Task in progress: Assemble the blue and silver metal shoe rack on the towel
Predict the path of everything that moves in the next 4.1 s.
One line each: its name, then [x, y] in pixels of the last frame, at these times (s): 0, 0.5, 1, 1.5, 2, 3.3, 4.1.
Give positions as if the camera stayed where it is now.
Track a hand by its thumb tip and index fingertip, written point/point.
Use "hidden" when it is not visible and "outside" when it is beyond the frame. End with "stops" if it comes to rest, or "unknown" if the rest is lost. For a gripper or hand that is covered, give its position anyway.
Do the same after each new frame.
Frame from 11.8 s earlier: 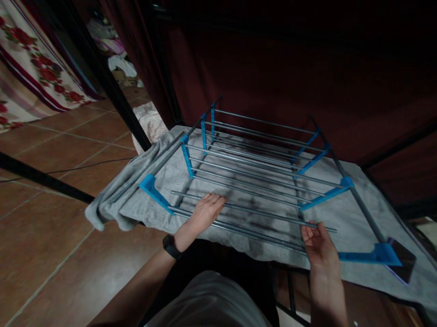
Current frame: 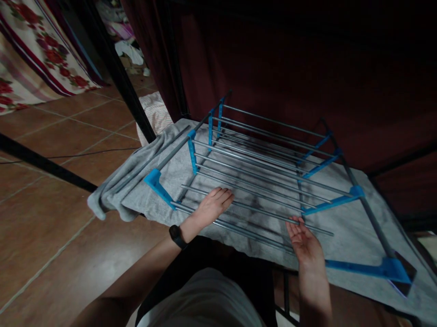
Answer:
silver metal rod: [251, 208] [252, 207] [252, 207] [251, 207] [251, 207] [262, 205] [251, 208]
left hand: [228, 203]/[235, 198] [222, 199]/[235, 189] [225, 199]/[237, 188] [225, 200]/[237, 189] [224, 199]/[234, 187] [219, 203]/[233, 186] [231, 203]/[234, 196]
right hand: [299, 225]/[301, 221] [302, 226]/[304, 220] [301, 227]/[304, 221] [302, 227]/[304, 221] [301, 226]/[305, 221] [303, 221]/[320, 217] [300, 227]/[300, 221]

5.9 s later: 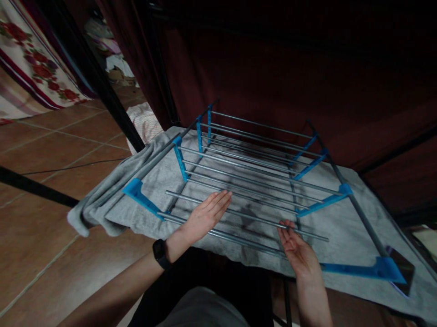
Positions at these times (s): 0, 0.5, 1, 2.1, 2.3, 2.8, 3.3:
silver metal rod: [242, 214] [244, 214] [240, 208] [265, 163] [271, 171] [286, 190] [238, 201]
left hand: [220, 211]/[232, 202] [221, 212]/[233, 205] [224, 208]/[234, 202] [218, 200]/[234, 192] [216, 200]/[228, 191] [215, 202]/[224, 191] [204, 199]/[211, 193]
right hand: [288, 230]/[292, 224] [292, 226]/[295, 225] [266, 220]/[264, 218] [269, 191]/[267, 185] unknown

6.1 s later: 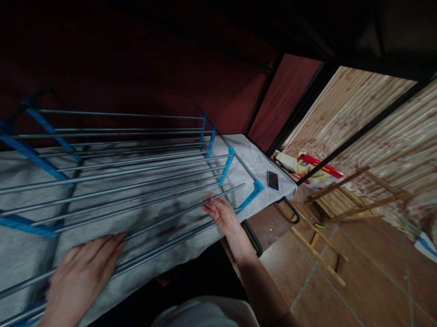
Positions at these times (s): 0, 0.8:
silver metal rod: [167, 219] [181, 218]
left hand: [116, 255]/[131, 237] [107, 256]/[117, 246]
right hand: [213, 199]/[216, 197] [224, 199]/[226, 198]

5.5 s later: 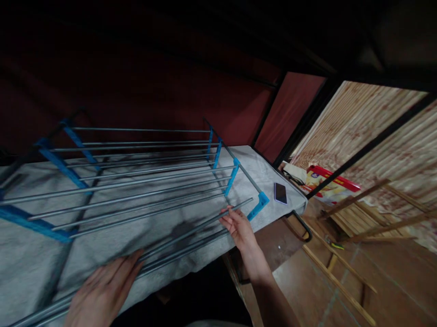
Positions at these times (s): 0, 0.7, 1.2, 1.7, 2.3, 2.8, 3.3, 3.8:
silver metal rod: [183, 236] [174, 244] [185, 231] [182, 234] [156, 227] [187, 166] [147, 209] [171, 225]
right hand: [230, 212]/[231, 214] [220, 217]/[222, 216] [228, 212]/[229, 211] [226, 214]/[230, 210] [169, 222]/[169, 218] [168, 183]/[166, 178] [171, 209]/[163, 205] [182, 226]/[175, 222]

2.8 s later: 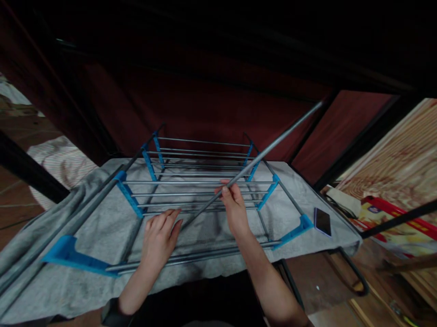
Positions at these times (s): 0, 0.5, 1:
silver metal rod: [239, 176] [202, 206] [214, 224]
left hand: [181, 223]/[181, 211] [195, 239]/[205, 231] [193, 232]/[201, 221]
right hand: [224, 188]/[221, 183] [219, 210]/[213, 205] [221, 228]/[216, 222]

